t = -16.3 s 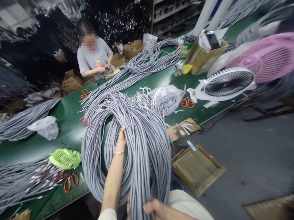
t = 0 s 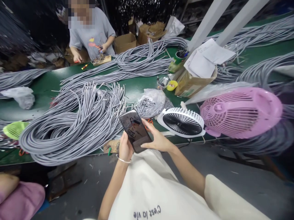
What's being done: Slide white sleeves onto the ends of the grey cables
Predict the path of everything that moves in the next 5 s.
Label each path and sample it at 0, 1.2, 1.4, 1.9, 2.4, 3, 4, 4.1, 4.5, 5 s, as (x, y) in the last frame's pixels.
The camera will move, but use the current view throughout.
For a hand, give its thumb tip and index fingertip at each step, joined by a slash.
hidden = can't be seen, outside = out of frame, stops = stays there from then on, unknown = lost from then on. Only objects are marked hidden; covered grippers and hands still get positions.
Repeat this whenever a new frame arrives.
right hand: (140, 145)/(139, 118) (140, 129)/(140, 118) (137, 134)/(141, 117) (138, 138)/(142, 117) (143, 135)/(142, 118) (144, 138)/(142, 119) (145, 142)/(143, 120) stops

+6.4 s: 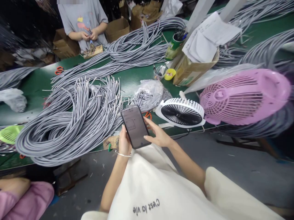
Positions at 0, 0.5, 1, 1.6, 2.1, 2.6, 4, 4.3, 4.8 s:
left hand: (124, 122)/(131, 120) (126, 123)/(132, 122) (129, 124)/(135, 124) (129, 123)/(134, 123) (127, 122)/(132, 122) (126, 121)/(132, 122) (125, 121)/(131, 122) (127, 123)/(131, 123) (126, 123)/(131, 122)
right hand: (143, 136)/(141, 116) (143, 125)/(140, 114) (147, 117)/(145, 107) (147, 120)/(147, 109) (147, 136)/(142, 120) (145, 140)/(142, 119) (142, 140)/(141, 119) (143, 137)/(140, 119) (143, 140)/(141, 119)

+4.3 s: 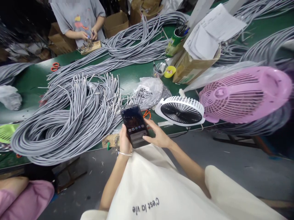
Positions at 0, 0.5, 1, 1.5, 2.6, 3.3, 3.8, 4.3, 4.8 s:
black smartphone: (136, 126) (135, 126) (135, 127) (135, 126) (128, 134) (122, 147) (137, 146) (146, 152) (151, 162)
left hand: (126, 122)/(131, 121) (126, 122)/(130, 121) (124, 121)/(130, 120) (123, 121)/(130, 120) (117, 132)/(124, 131) (112, 141)/(120, 138) (130, 142)/(135, 139) (140, 151)/(143, 146) (145, 162)/(147, 155)
right hand: (142, 136)/(140, 117) (143, 139)/(140, 117) (142, 139)/(140, 117) (141, 136)/(139, 117) (132, 135)/(132, 123) (123, 150)/(128, 132) (138, 156)/(144, 136) (150, 161)/(152, 143) (154, 167)/(154, 152)

